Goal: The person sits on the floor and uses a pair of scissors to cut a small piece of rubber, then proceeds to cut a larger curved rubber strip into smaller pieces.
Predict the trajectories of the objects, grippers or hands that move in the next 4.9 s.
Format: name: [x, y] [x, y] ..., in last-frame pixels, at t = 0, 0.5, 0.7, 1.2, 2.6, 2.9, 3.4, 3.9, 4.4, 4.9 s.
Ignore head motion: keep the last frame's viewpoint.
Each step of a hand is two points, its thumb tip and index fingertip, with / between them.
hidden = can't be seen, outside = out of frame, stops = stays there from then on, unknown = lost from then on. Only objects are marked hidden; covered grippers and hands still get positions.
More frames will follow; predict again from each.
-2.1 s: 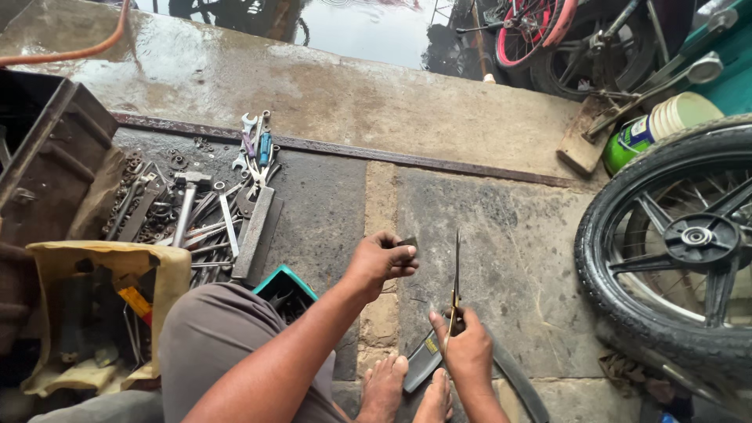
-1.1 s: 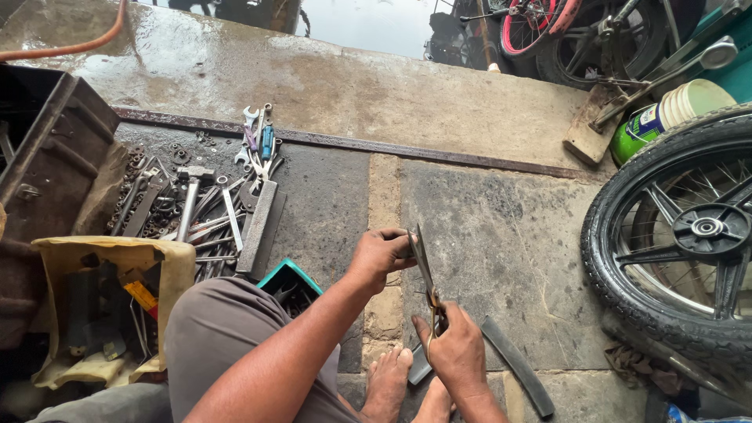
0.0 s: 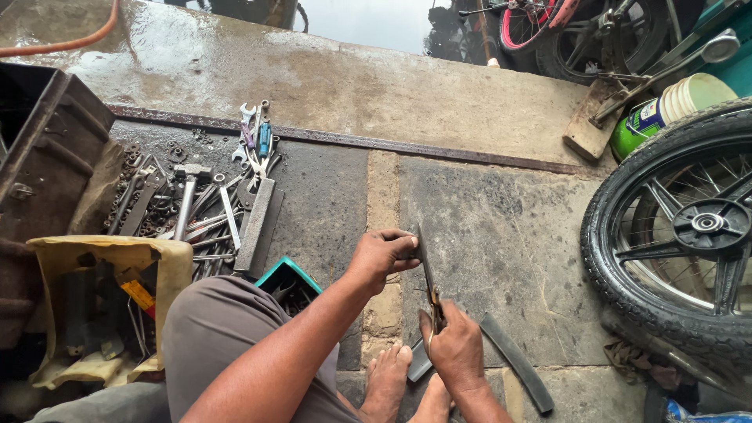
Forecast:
metal scissors with brass handles: [432, 294] [438, 292] [445, 297] [483, 302] [433, 294] [435, 296] [438, 297] [459, 298] [451, 307] [430, 297]
small black rubber piece: [410, 250] [414, 261] [414, 269] [425, 254] [412, 254] [413, 256] [414, 263] [410, 265] [410, 249] [405, 248]
left hand: [414, 240]/[415, 243] [421, 251]/[421, 253] [422, 261]/[423, 263] [424, 250]/[421, 249] [418, 245]/[419, 247] [417, 245]/[419, 247] [419, 252]/[419, 255] [417, 269]/[419, 268] [411, 244]/[411, 241] [410, 238]/[409, 239]
right hand: [419, 314]/[436, 312] [421, 312]/[442, 304] [436, 315]/[451, 310] [463, 319]/[479, 317] [418, 318]/[437, 309] [423, 317]/[441, 317] [425, 318]/[442, 311] [464, 312]/[470, 304] [436, 325]/[457, 316] [417, 320]/[437, 309]

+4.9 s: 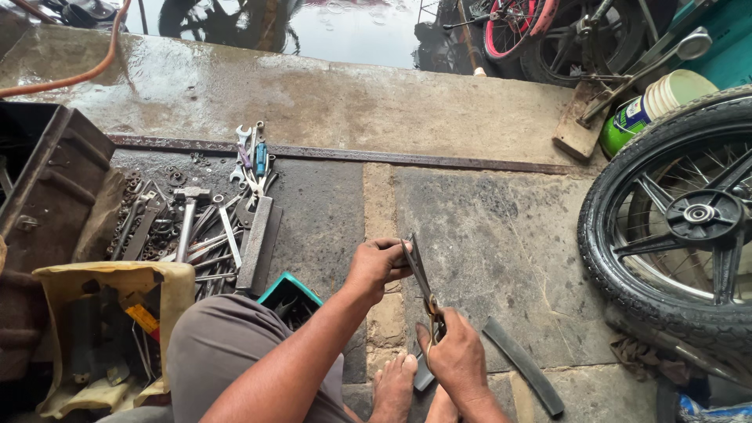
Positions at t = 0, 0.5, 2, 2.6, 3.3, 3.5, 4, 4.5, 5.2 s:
metal scissors with brass handles: [430, 303] [427, 300] [431, 300] [452, 308] [437, 299] [435, 298] [475, 309] [513, 330] [495, 331]
small black rubber piece: [403, 256] [404, 258] [409, 260] [410, 274] [414, 269] [414, 272] [417, 272] [182, 234] hidden
left hand: [407, 246]/[406, 246] [410, 250]/[410, 249] [411, 250]/[412, 251] [416, 271]/[420, 273] [418, 257]/[418, 257] [418, 259]/[416, 260] [418, 273]/[419, 273] [195, 245]/[184, 237] [351, 288]/[351, 277]
right hand: [418, 327]/[437, 316] [412, 323]/[432, 314] [416, 319]/[434, 315] [451, 322]/[459, 315] [422, 319]/[439, 311] [419, 319]/[438, 311] [469, 327]/[481, 322] [494, 345]/[509, 349] [483, 351]/[501, 351]

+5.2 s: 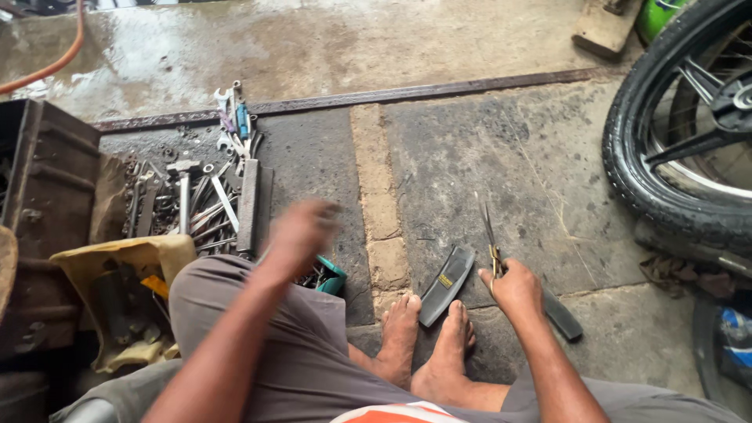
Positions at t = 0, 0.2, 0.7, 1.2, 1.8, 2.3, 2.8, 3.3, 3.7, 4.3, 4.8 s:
metal scissors with brass handles: [493, 251] [497, 255] [490, 251] [490, 246] [489, 246] [478, 244] [440, 244] [432, 243] [430, 243] [431, 246] [457, 241]
small black rubber piece: hidden hidden [463, 256] [459, 265] [453, 244] [412, 205] [397, 200] [401, 203] [404, 207] [406, 209] [405, 201]
left hand: [329, 228]/[330, 217] [426, 271]/[434, 270] [457, 265]/[461, 264] [456, 279]/[456, 276] [459, 237]/[455, 239] [406, 198]/[410, 192] [403, 188]/[406, 188] [408, 189]/[409, 194] [410, 195]/[411, 196] stops
right hand: [481, 272]/[502, 270] [483, 272]/[505, 269] [479, 269]/[499, 267] [480, 266]/[499, 263] [479, 268]/[498, 265] [460, 267]/[480, 262] [428, 277]/[452, 255] [415, 271]/[440, 255] [410, 269]/[437, 257] [418, 269]/[437, 261] [436, 262]/[454, 263]

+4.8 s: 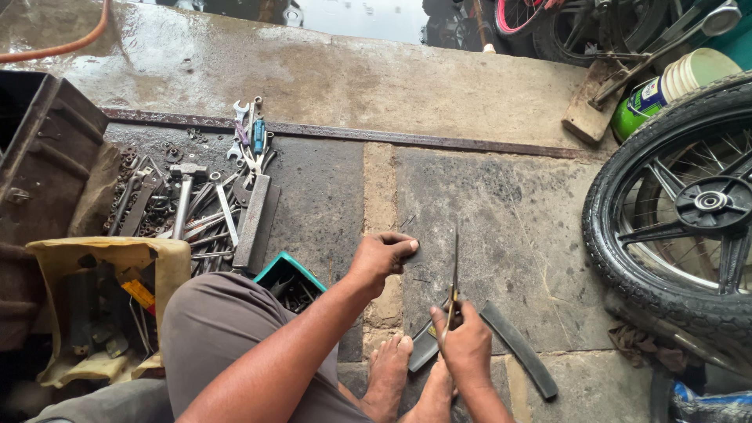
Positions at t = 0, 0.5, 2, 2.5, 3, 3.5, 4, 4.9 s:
metal scissors with brass handles: [454, 294] [436, 303] [435, 297] [441, 293] [473, 297] [452, 306] [443, 299] [441, 302]
small black rubber piece: [409, 249] [406, 252] [413, 257] [417, 270] [424, 271] [419, 254] [417, 261] [417, 264]
left hand: [414, 246]/[413, 246] [409, 239]/[411, 239] [415, 245]/[416, 246] [421, 254]/[422, 257] [428, 265]/[428, 264] [419, 244]/[421, 240] [423, 250]/[423, 253] [422, 252]/[422, 254]
right hand: [432, 312]/[449, 315] [421, 329]/[443, 314] [422, 317]/[437, 313] [427, 314]/[448, 302] [474, 315]/[484, 308] [438, 331]/[457, 317] [429, 324]/[449, 309] [429, 320]/[446, 318]

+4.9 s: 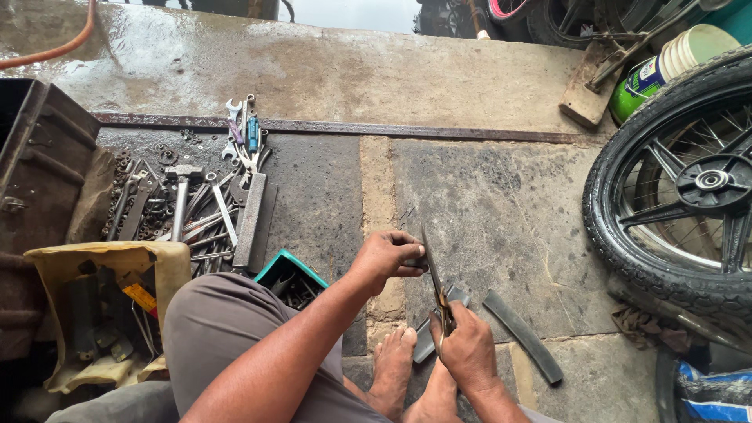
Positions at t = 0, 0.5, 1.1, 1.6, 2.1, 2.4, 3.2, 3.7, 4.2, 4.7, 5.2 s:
metal scissors with brass handles: [441, 297] [441, 295] [462, 306] [482, 299] [442, 299] [439, 293] [438, 295] [439, 295] [446, 295] [487, 299] [443, 292]
small black rubber piece: [416, 260] [416, 261] [419, 278] [420, 251] [408, 253] [409, 253] [413, 256] [412, 259] [419, 268] [424, 268] [418, 261]
left hand: [420, 247]/[421, 250] [421, 251]/[421, 253] [430, 275]/[433, 275] [425, 249]/[418, 247] [415, 240]/[417, 240] [416, 241]/[416, 244] [417, 245]/[417, 245] [418, 247]/[418, 248] [424, 257]/[424, 258] [430, 260]/[429, 259] [425, 251]/[424, 251]
right hand: [428, 316]/[445, 313] [425, 320]/[444, 306] [459, 321]/[469, 315] [463, 320]/[479, 315] [431, 325]/[448, 308] [426, 318]/[445, 306] [427, 315]/[444, 314] [423, 319]/[444, 311] [437, 316]/[450, 308] [479, 317]/[490, 308] [428, 315]/[447, 303]

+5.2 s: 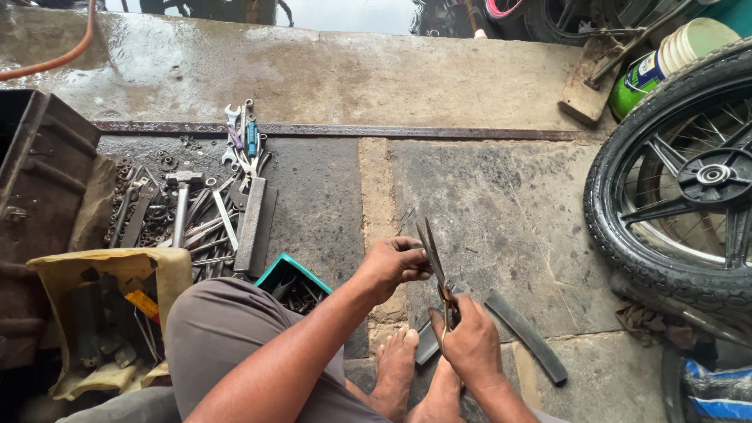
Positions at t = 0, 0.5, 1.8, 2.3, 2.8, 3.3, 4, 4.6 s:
metal scissors with brass handles: [445, 290] [449, 295] hidden [524, 311] [512, 315] [501, 303] [465, 297] [438, 290]
small black rubber piece: [419, 260] [416, 267] [139, 222] hidden hidden hidden hidden hidden
small rubber piece with yellow print: [445, 329] [445, 329] [445, 329] [445, 329] [461, 325] [461, 302] [413, 249] [405, 247]
left hand: [426, 249]/[425, 250] [425, 262]/[426, 262] [151, 233]/[142, 225] [436, 329]/[444, 326] [459, 332]/[456, 334] [454, 307]/[457, 306] [410, 236]/[410, 236] [415, 234]/[412, 234]

